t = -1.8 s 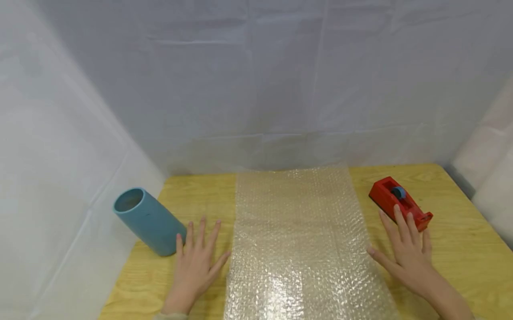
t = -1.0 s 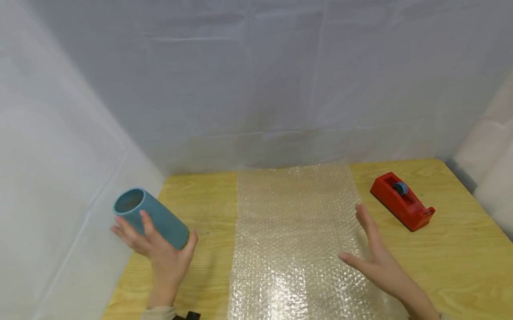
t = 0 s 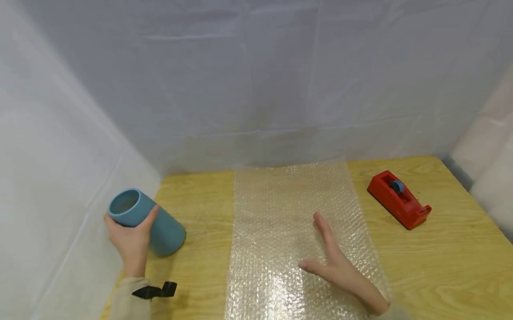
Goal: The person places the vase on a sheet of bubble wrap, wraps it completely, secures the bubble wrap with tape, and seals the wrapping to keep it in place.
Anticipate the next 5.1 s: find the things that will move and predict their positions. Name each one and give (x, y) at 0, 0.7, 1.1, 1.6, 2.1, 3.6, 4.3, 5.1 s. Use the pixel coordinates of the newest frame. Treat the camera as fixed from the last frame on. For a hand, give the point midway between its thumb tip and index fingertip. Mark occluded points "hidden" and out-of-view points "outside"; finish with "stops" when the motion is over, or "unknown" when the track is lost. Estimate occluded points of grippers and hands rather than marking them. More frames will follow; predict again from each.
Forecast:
blue cylindrical vase: (148, 222) (152, 218) (179, 227) (212, 246) (252, 260) (296, 264) (305, 270) (302, 275)
left hand: (136, 201) (144, 196) (172, 204) (206, 222) (247, 237) (250, 254) (262, 262) (259, 266)

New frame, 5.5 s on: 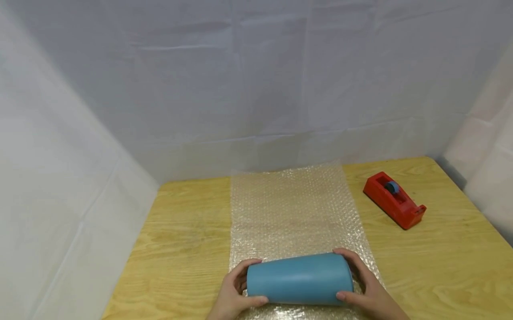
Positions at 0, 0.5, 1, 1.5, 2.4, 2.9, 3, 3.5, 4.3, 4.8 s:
right hand: (326, 263) (323, 276) outside (309, 318) outside outside outside (315, 315) (316, 309) (320, 300)

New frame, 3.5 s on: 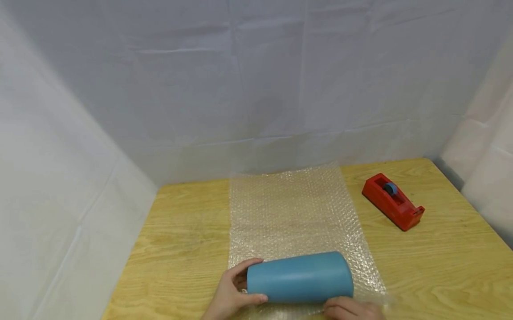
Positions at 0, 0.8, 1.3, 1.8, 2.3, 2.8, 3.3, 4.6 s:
right hand: (314, 317) (316, 311) (319, 301) (319, 277) (319, 276) (317, 284) (326, 311) (317, 274)

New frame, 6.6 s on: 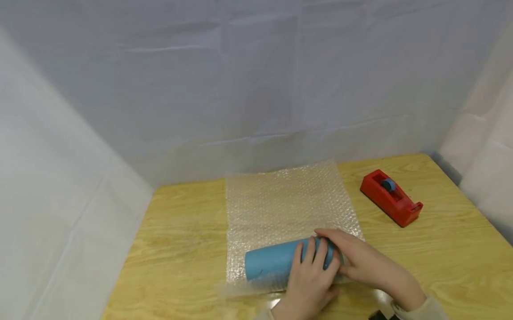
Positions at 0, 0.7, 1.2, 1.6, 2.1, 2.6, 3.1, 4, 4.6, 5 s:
blue cylindrical vase: (293, 261) (294, 260) (293, 257) (292, 255) (291, 251) (290, 248) (291, 246) (293, 243) stops
clear bubble wrap sheet: (293, 238) (292, 236) (292, 233) (292, 232) (292, 230) (292, 229) (291, 226) stops
left hand: (328, 265) (328, 256) (324, 249) (325, 246) (325, 244) (322, 241) (314, 237) (306, 225) (306, 222) (306, 229)
right hand: (315, 244) (326, 277) (314, 291) (313, 282) (316, 272) (314, 261) (315, 251) (316, 245) (315, 238) (315, 236)

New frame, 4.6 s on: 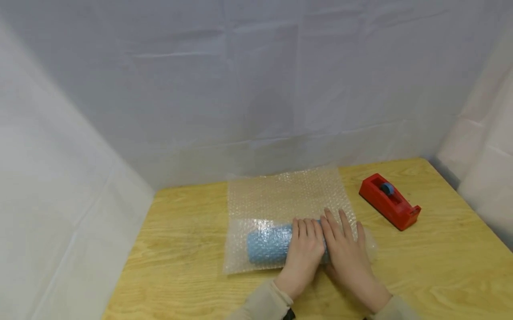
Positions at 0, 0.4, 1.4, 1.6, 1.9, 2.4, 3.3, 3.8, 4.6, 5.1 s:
blue cylindrical vase: (292, 244) (291, 243) (292, 238) (291, 238) (291, 239) (291, 251) (292, 260) stops
clear bubble wrap sheet: (292, 225) (291, 224) (291, 221) (291, 222) (291, 222) (289, 232) (290, 240) stops
left hand: (305, 223) (306, 231) (308, 224) (309, 226) (309, 225) (311, 236) (312, 247) (312, 247) stops
right hand: (314, 240) (314, 238) (312, 231) (311, 231) (312, 232) (313, 244) (313, 252) (316, 252) (317, 248) (313, 246)

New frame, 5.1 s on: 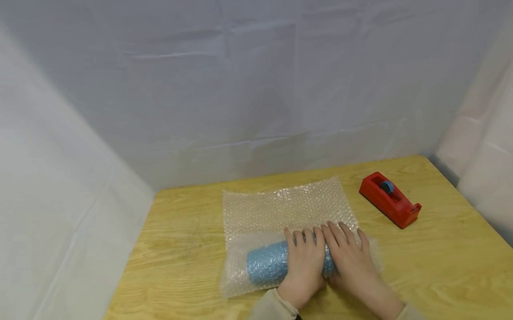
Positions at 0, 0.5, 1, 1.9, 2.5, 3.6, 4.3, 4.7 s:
blue cylindrical vase: (293, 261) (294, 262) (294, 262) (293, 261) (293, 260) (290, 253) stops
left hand: (310, 251) (313, 252) (313, 252) (311, 248) (307, 249) (289, 247) (248, 250) (267, 248)

